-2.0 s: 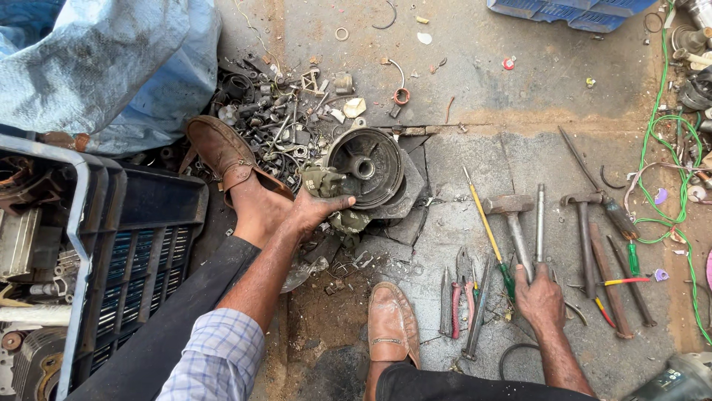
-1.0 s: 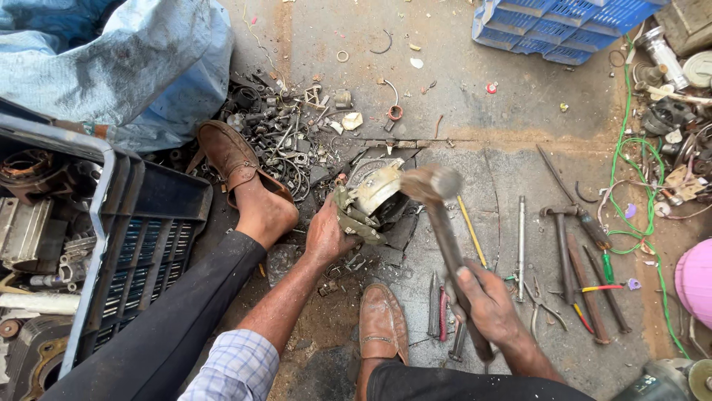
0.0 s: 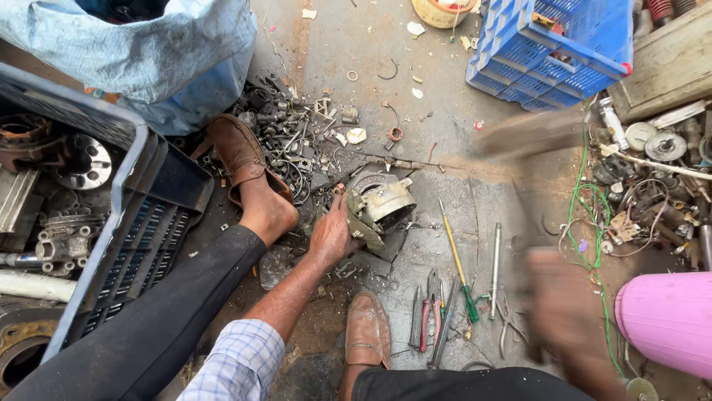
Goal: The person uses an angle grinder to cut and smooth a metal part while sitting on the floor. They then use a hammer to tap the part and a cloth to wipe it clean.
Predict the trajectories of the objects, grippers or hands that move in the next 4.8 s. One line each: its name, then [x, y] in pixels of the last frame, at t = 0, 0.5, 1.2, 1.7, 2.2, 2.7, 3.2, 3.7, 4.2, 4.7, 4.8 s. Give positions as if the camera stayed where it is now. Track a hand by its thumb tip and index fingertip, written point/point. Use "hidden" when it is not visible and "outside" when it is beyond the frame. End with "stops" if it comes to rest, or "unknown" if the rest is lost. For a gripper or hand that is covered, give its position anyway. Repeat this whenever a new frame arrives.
round metal housing cover: [387, 205] [403, 264] [418, 300] [426, 298] [431, 296] [389, 257] [376, 260] [388, 218] [390, 207] [398, 206] [398, 206]
small sledge hammer: [534, 195] [429, 215] [496, 316] [505, 326] [508, 322] [500, 329] [499, 322] [495, 324] stops
olive green cloth: [360, 225] [358, 258] [389, 270] [346, 254] [346, 254] [346, 254] [346, 254] [346, 254] [346, 254] [341, 259] [340, 258]
left hand: [358, 246]/[343, 192] [350, 251]/[362, 212] [380, 298]/[360, 252] [397, 294]/[378, 275] [408, 297]/[390, 293] [372, 209]/[345, 182] [356, 258]/[342, 246] [361, 213]/[346, 222] [356, 213]/[347, 217] [337, 271]/[336, 251] [333, 265]/[332, 255]
right hand: [521, 260]/[509, 263] [451, 255]/[454, 264] [496, 350]/[489, 368] [505, 349]/[489, 361] [509, 344]/[492, 353] [500, 346]/[485, 359] [497, 342]/[482, 354] [495, 343]/[479, 355] [493, 343]/[477, 351] [482, 338]/[472, 352] [480, 338]/[472, 352]

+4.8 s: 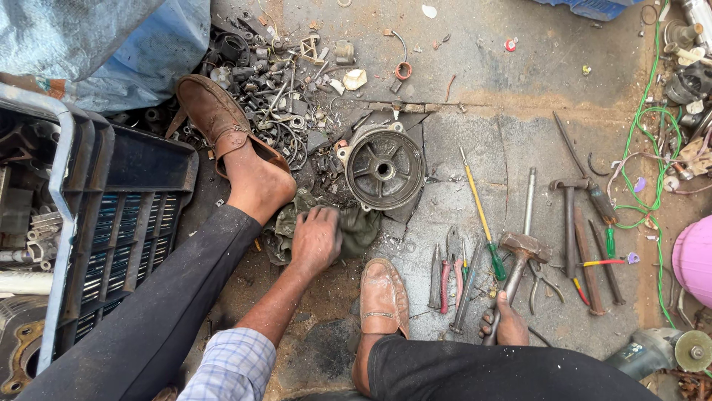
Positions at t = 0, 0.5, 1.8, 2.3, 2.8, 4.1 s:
olive green cloth: [332, 229] [317, 218] [365, 225] [355, 210] [305, 214] [303, 257]
left hand: [336, 228]/[334, 217] [354, 212]/[359, 189] [381, 204]/[345, 186] [359, 194]/[327, 169] [357, 226]/[338, 198] [462, 271]/[449, 252]
right hand: [502, 293]/[492, 307] [487, 296]/[486, 307] [496, 294]/[489, 297] [489, 290]/[492, 298] [486, 291]/[489, 299] [483, 298]/[485, 303]

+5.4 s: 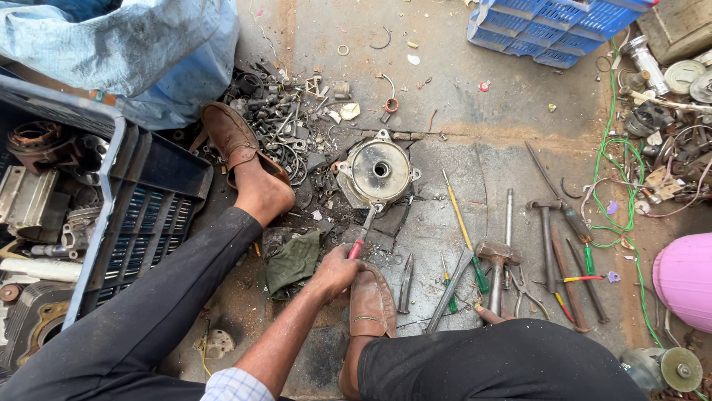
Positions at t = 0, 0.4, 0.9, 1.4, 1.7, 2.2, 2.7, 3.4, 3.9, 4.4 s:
small sledge hammer: [496, 280] [501, 277] [499, 278] [500, 279] [498, 277] [498, 277] [448, 227] [390, 167] [547, 105] [519, 88]
red-handled pliers: [359, 241] [364, 236] [366, 237] [368, 236] [366, 235] [364, 233] [359, 224] [361, 225] [365, 216] [365, 216]
left hand: [365, 266]/[358, 250] [370, 257]/[362, 248] [374, 255]/[364, 241] [376, 255]/[368, 241] [374, 253]/[365, 241] [370, 250]/[354, 231] [354, 238]/[345, 238] [352, 234]/[347, 235] stops
right hand: [480, 304]/[485, 312] [480, 305]/[484, 313] [480, 305]/[485, 313] [479, 303]/[484, 311] [480, 303]/[485, 309] [474, 299]/[479, 304] [450, 264]/[455, 264] [405, 178]/[416, 200] [445, 159]/[449, 151] [526, 137]/[515, 161]

